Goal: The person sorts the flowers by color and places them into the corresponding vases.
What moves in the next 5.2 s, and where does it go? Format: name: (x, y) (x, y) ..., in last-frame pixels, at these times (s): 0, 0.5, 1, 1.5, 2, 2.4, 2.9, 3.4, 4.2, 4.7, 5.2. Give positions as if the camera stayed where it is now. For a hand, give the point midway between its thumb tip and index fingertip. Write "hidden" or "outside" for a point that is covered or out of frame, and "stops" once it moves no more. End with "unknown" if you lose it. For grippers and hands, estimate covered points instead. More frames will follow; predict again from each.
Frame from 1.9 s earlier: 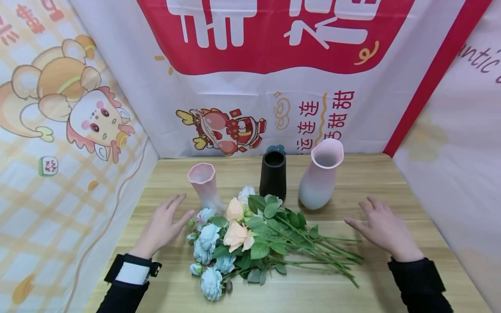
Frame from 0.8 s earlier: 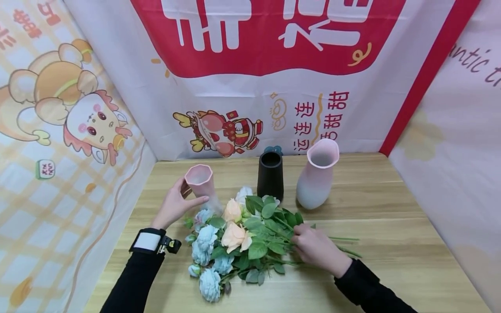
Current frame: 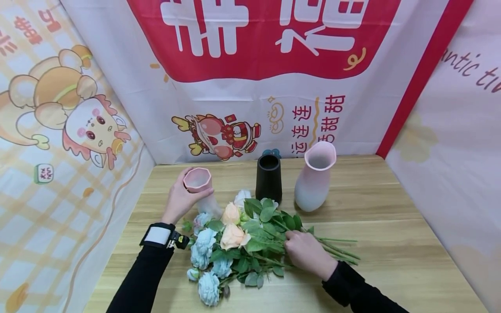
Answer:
peach rose: (234, 238) (237, 224) (258, 184) (278, 162) (330, 135) (357, 134) (373, 148) (388, 161) (372, 160) (338, 155) (287, 132)
right hand: (289, 246) (288, 233) (295, 214) (303, 203) (303, 193) (301, 187) (300, 179) (304, 172) (290, 163) (262, 161) (229, 160)

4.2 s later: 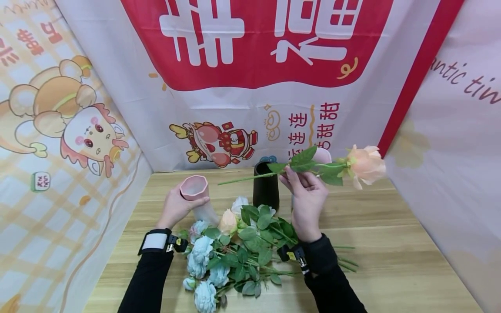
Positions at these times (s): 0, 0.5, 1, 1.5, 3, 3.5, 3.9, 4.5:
peach rose: (366, 165) (332, 160) (283, 138) (239, 139) (209, 141) stops
right hand: (285, 168) (258, 166) (225, 166) (206, 175) (219, 188) (258, 214) (285, 239) (275, 253)

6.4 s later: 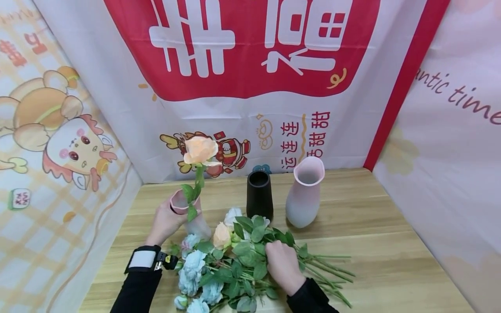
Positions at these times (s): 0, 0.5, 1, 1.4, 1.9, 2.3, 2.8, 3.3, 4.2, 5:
peach rose: (222, 236) (220, 233) (222, 230) (225, 225) (227, 218) (239, 192) (244, 174) (254, 168) (310, 147) (368, 172)
right hand: (268, 253) (270, 249) (274, 251) (277, 248) (277, 239) (283, 223) (284, 212) (284, 208) (292, 202) (291, 194)

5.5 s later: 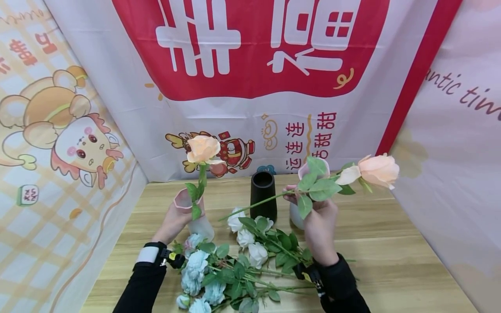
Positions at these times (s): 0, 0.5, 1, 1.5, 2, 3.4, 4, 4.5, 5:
peach rose: (377, 171) (363, 173) (344, 167) (329, 174) (307, 176) (232, 150) (209, 160) (184, 176) (206, 170)
right hand: (291, 187) (279, 179) (263, 175) (251, 180) (234, 185) (205, 177) (195, 187) (188, 195) (206, 207)

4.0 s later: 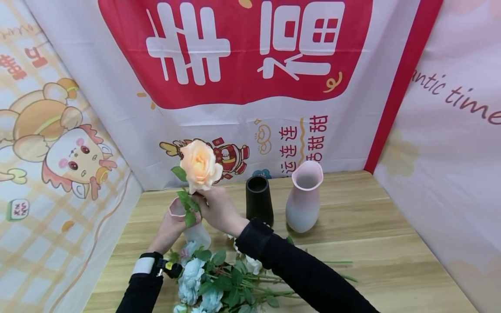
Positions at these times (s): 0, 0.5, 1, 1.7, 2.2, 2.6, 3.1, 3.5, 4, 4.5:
peach rose: (200, 166) (176, 183) (198, 176) stops
left hand: (190, 205) (189, 206) (189, 205) (189, 205) (190, 204) (190, 204) (189, 205) (185, 206) (183, 222) (191, 234)
right hand: (188, 194) (182, 202) (200, 213) (230, 227) (253, 227) (262, 232) (280, 252) (279, 265) (278, 268) (278, 270)

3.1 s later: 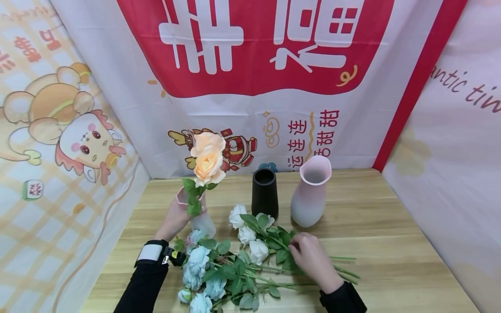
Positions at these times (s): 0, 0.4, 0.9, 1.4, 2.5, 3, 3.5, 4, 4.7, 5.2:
light blue flower stem with buds: (197, 261) (197, 261) (197, 261) (197, 261) hidden hidden hidden hidden (211, 271) (213, 270)
left hand: (197, 195) (192, 196) (191, 211) (198, 224) (254, 186) (261, 182) stops
right hand: (285, 246) (284, 259) (283, 261) (282, 263) (270, 285) (275, 287) (277, 284) (278, 279) (271, 277) (277, 278)

